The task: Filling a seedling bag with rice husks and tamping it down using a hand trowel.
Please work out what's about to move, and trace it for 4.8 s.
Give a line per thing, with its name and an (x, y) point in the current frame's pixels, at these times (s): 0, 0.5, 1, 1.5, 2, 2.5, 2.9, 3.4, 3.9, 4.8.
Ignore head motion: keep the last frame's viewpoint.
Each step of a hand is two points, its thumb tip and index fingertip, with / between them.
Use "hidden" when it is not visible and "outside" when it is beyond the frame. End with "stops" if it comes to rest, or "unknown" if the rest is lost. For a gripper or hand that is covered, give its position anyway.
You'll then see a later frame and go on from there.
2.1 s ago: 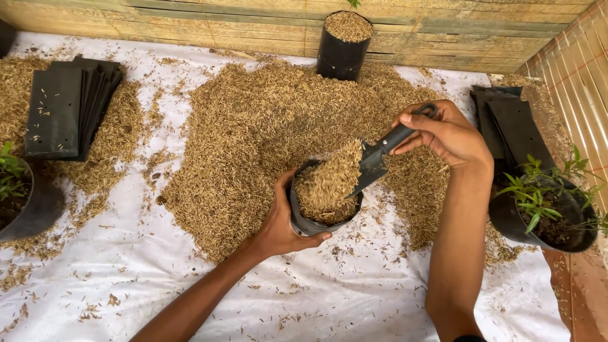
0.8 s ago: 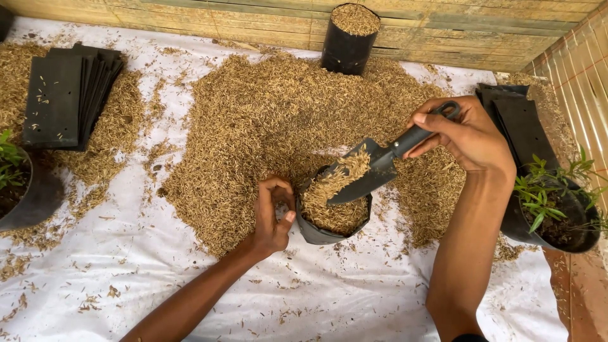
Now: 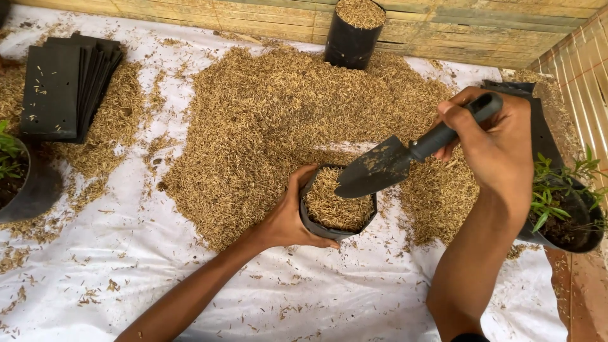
black hand trowel: (407, 156) (382, 149) (387, 167) (374, 172) (372, 170) (377, 164) (356, 167) (352, 172) (368, 170) (380, 172)
open black seedling bag of rice husks: (338, 202) (332, 194) (331, 193) (329, 197) stops
left hand: (332, 251)/(314, 165) (335, 238)/(305, 159) (332, 242)/(308, 162) (336, 243)/(308, 164) (330, 235)/(329, 193) (326, 231)/(325, 196) (324, 230)/(323, 196) (325, 229)/(322, 198) (322, 227)/(316, 197) (321, 224)/(325, 192)
right hand: (440, 109)/(438, 117) (379, 102)/(380, 135) (407, 124)/(397, 159) (382, 122)/(386, 164) (369, 131)/(370, 162) (389, 128)/(390, 161) (340, 135)/(346, 158) (341, 133)/(345, 164) (364, 122)/(366, 162) (384, 133)/(376, 158)

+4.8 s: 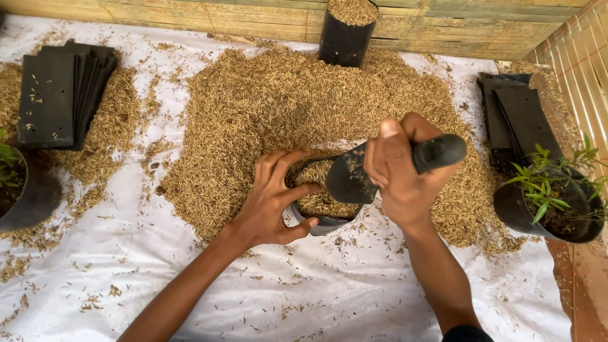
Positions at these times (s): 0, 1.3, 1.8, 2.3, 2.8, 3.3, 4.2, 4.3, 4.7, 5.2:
black hand trowel: (372, 169) (342, 177) (349, 178) (356, 183) (357, 187) (349, 177) (351, 178) (362, 179) (354, 179) (352, 178)
left hand: (317, 223)/(321, 191) (302, 195)/(309, 156) (305, 233)/(317, 161) (330, 236)/(307, 162) (334, 240)/(305, 160) (333, 243)/(293, 158) (332, 240)/(297, 161) (331, 241)/(300, 163) (328, 241)/(303, 163) (332, 239)/(305, 162)
right hand: (375, 130)/(367, 155) (327, 145)/(336, 176) (349, 142)/(349, 177) (368, 142)/(362, 180) (355, 140)/(352, 179) (348, 129)/(344, 161) (358, 129)/(349, 161) (377, 132)/(366, 165) (368, 131)/(360, 164) (367, 135)/(360, 168)

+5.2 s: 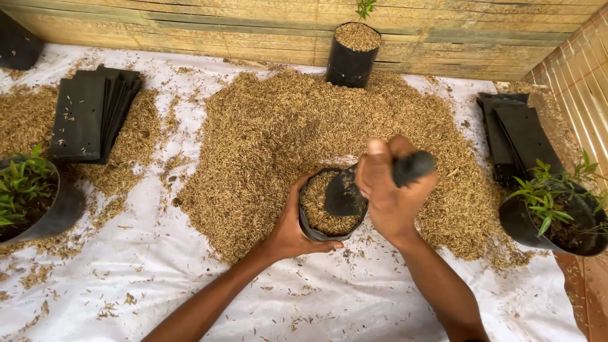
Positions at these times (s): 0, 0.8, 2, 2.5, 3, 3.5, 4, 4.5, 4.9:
black hand trowel: (361, 186) (360, 185) (364, 185) (356, 178) (353, 176) (358, 170) (359, 175) (361, 172) (361, 178)
right hand: (374, 146)/(368, 176) (373, 140)/(366, 170) (374, 153)/(371, 184) (360, 148)/(361, 179) (353, 141)/(354, 170) (362, 132)/(361, 159) (359, 132)/(358, 160) (348, 138)/(348, 163) (355, 138)/(358, 166)

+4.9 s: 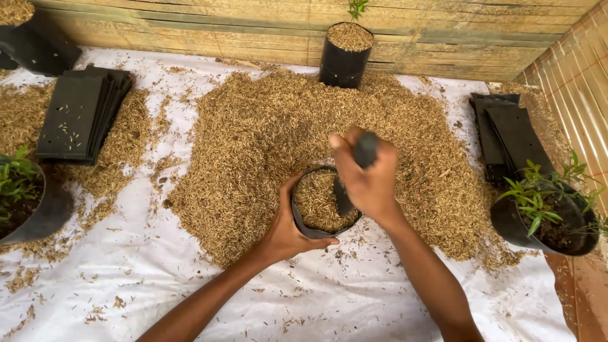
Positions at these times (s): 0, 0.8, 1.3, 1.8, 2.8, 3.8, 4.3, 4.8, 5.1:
black hand trowel: (350, 181) (364, 185) (357, 192) (353, 192) (355, 188) (359, 179) (372, 185) (352, 188) (357, 184)
left hand: (335, 246)/(301, 176) (331, 247)/(302, 177) (331, 246)/(302, 176) (332, 245)/(303, 174) (332, 243)/(293, 172) (323, 236)/(305, 198) (323, 239)/(317, 201) (320, 234)/(311, 187) (319, 233)/(311, 184)
right hand: (344, 140)/(347, 168) (368, 137)/(366, 164) (360, 146)/(359, 172) (359, 146)/(355, 171) (378, 152)/(370, 180) (375, 135)/(370, 163) (381, 147)/(374, 173) (361, 149)/(358, 175) (367, 144)/(364, 171)

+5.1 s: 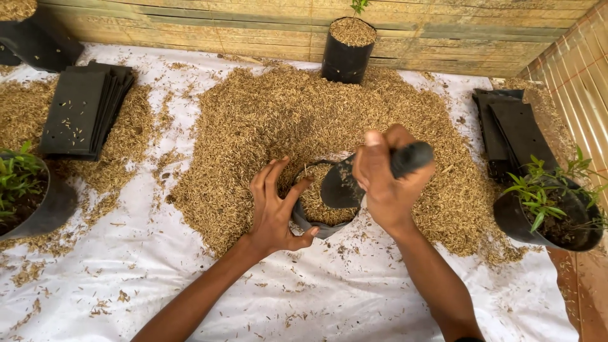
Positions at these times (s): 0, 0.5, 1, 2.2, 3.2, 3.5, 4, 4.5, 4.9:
left hand: (320, 227)/(312, 179) (321, 231)/(319, 195) (323, 233)/(324, 198) (320, 228)/(320, 196) (317, 227)/(314, 198) (316, 225)/(313, 195) (318, 228)/(316, 196) stops
right hand: (369, 138)/(366, 165) (364, 125)/(362, 153) (376, 136)/(372, 163) (362, 143)/(359, 168) (368, 138)/(365, 163) (361, 139)/(359, 168) (358, 141)/(356, 169) (355, 147)/(353, 176) (350, 143)/(350, 173)

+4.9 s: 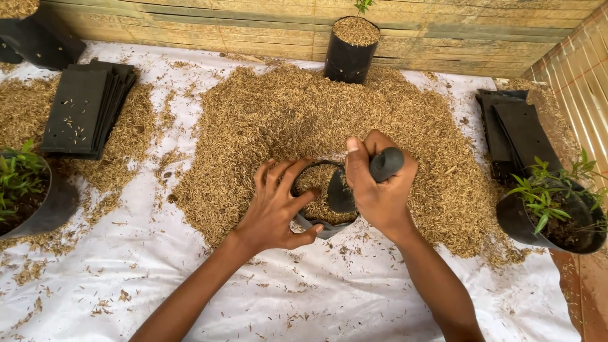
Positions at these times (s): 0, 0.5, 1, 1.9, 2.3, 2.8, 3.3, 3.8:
black hand trowel: (353, 183) (351, 184) (365, 182) (381, 163) (364, 148) (378, 176) stops
left hand: (320, 230)/(319, 199) (319, 230)/(317, 199) (318, 228)/(320, 192) (275, 212)/(261, 195) (297, 220)/(279, 198) (307, 229)/(275, 189) (295, 242)/(271, 194) (292, 244)/(272, 198)
right hand: (353, 144)/(353, 174) (353, 144)/(354, 176) (378, 152)/(376, 177) (365, 125)/(362, 115) (371, 158)/(362, 125) (587, 224)/(580, 212) (529, 220)/(524, 203) (555, 211)/(550, 205)

